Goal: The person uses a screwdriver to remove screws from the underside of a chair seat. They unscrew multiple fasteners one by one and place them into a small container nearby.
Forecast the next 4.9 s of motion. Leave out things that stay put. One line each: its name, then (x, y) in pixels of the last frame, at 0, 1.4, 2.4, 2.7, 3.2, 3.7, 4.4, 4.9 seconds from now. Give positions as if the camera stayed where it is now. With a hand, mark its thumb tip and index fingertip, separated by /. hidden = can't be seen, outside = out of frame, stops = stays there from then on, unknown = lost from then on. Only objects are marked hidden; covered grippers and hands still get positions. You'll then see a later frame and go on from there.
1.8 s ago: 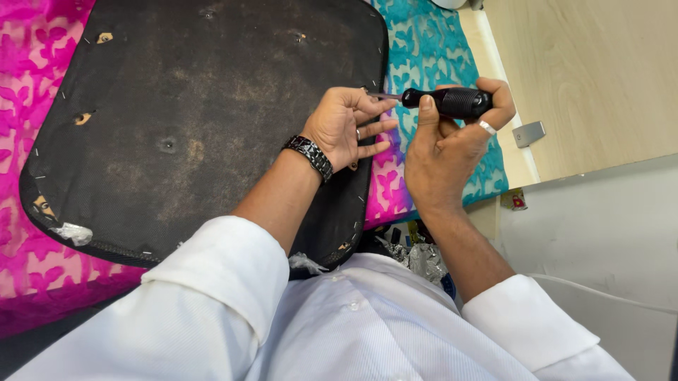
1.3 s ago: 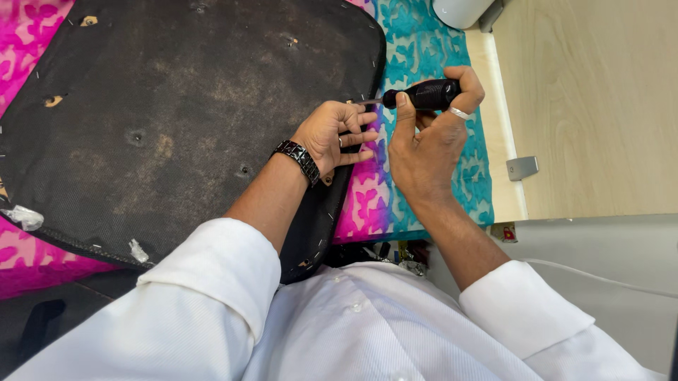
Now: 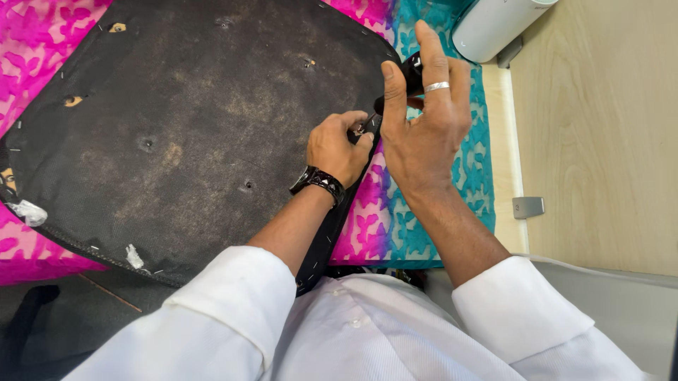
black-handled screwdriver: (396, 89) (391, 86) (405, 75) (395, 80) (402, 72) (411, 74) stops
right hand: (385, 65)/(417, 32) (388, 61)/(413, 27) (412, 51)/(430, 16) (381, 58)/(404, 24) (409, 52)/(422, 15) (418, 55)/(431, 27) (401, 61)/(433, 20) (393, 76)/(444, 21)

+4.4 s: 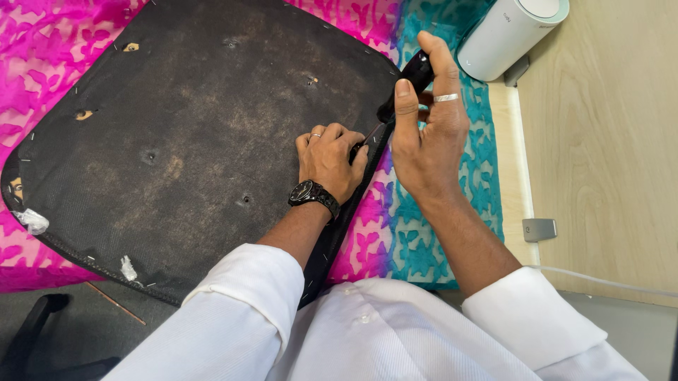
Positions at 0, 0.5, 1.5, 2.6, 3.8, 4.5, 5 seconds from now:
black-handled screwdriver: (400, 93) (400, 96) (394, 90) (401, 100) (404, 91) (394, 91) (384, 91)
right hand: (394, 81)/(424, 42) (387, 96)/(434, 43) (395, 69)/(412, 33) (399, 73)/(418, 48) (387, 101)/(412, 70) (367, 121)/(374, 119) (367, 127)/(375, 125)

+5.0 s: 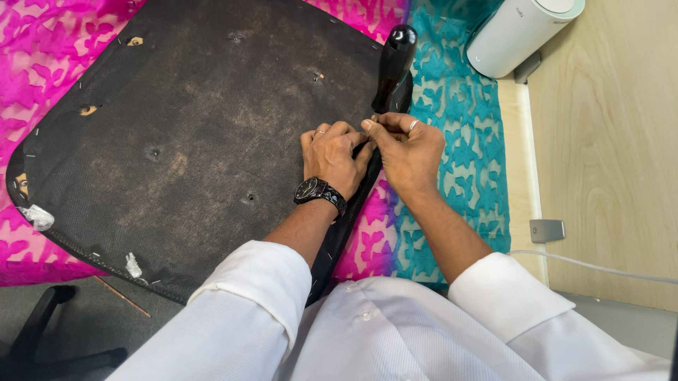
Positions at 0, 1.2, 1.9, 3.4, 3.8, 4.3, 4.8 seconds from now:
black-handled screwdriver: (387, 85) (401, 89) (395, 93) (410, 89) (402, 93) (390, 88) (398, 87)

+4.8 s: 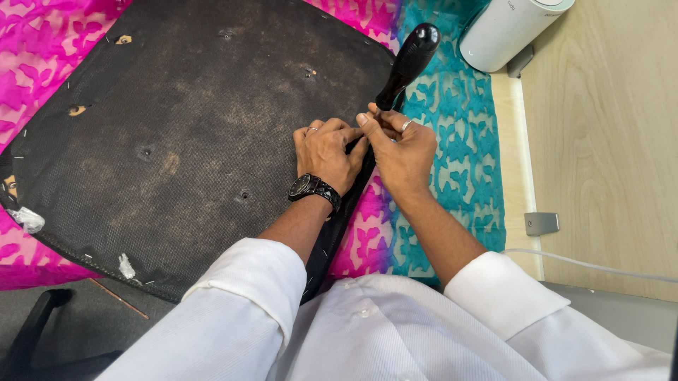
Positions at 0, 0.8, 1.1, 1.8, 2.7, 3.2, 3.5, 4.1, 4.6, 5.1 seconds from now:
right hand: (364, 118)/(372, 114) (372, 119)/(375, 113) (364, 116)/(372, 119) (364, 118)/(373, 115) (367, 113)/(375, 110) (372, 110)/(393, 90) (368, 110)/(385, 88) (373, 110)/(388, 85) (377, 109)/(393, 89) (369, 110)/(390, 86)

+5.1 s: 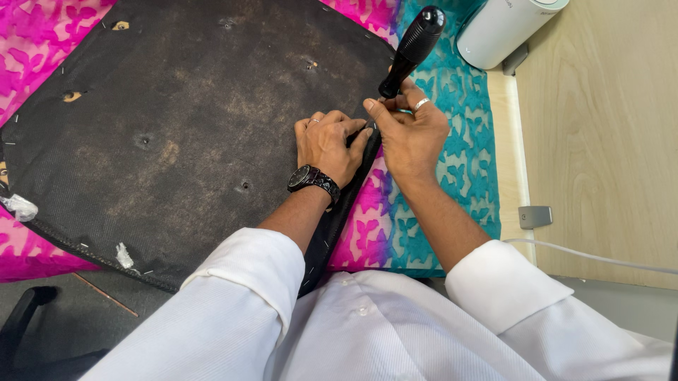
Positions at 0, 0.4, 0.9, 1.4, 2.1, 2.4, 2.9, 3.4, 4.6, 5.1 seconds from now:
right hand: (371, 103)/(392, 79) (377, 102)/(405, 68) (377, 97)/(393, 79) (376, 97)/(398, 78) (381, 101)/(399, 79) (374, 100)/(398, 78) (376, 103)/(394, 76) (379, 104)/(399, 75) (371, 97)/(390, 80) (374, 99)/(397, 71)

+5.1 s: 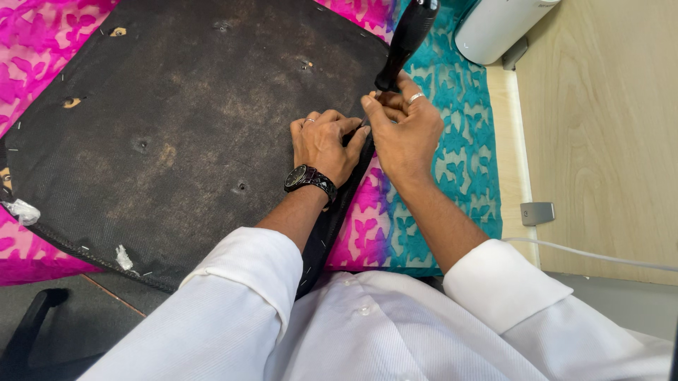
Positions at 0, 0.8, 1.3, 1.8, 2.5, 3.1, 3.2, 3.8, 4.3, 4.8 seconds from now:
black-handled screwdriver: (395, 61) (398, 67) (404, 69) (397, 77) (384, 80) (402, 77) (402, 77) (391, 70) (380, 70) (385, 66)
right hand: (370, 99)/(393, 71) (371, 97)/(387, 82) (374, 102)/(390, 78) (368, 104)/(383, 85) (362, 104)/(376, 79) (369, 103)/(393, 68) (367, 101)/(392, 70) (367, 98)/(384, 77) (361, 100)/(378, 85) (362, 98)/(379, 89)

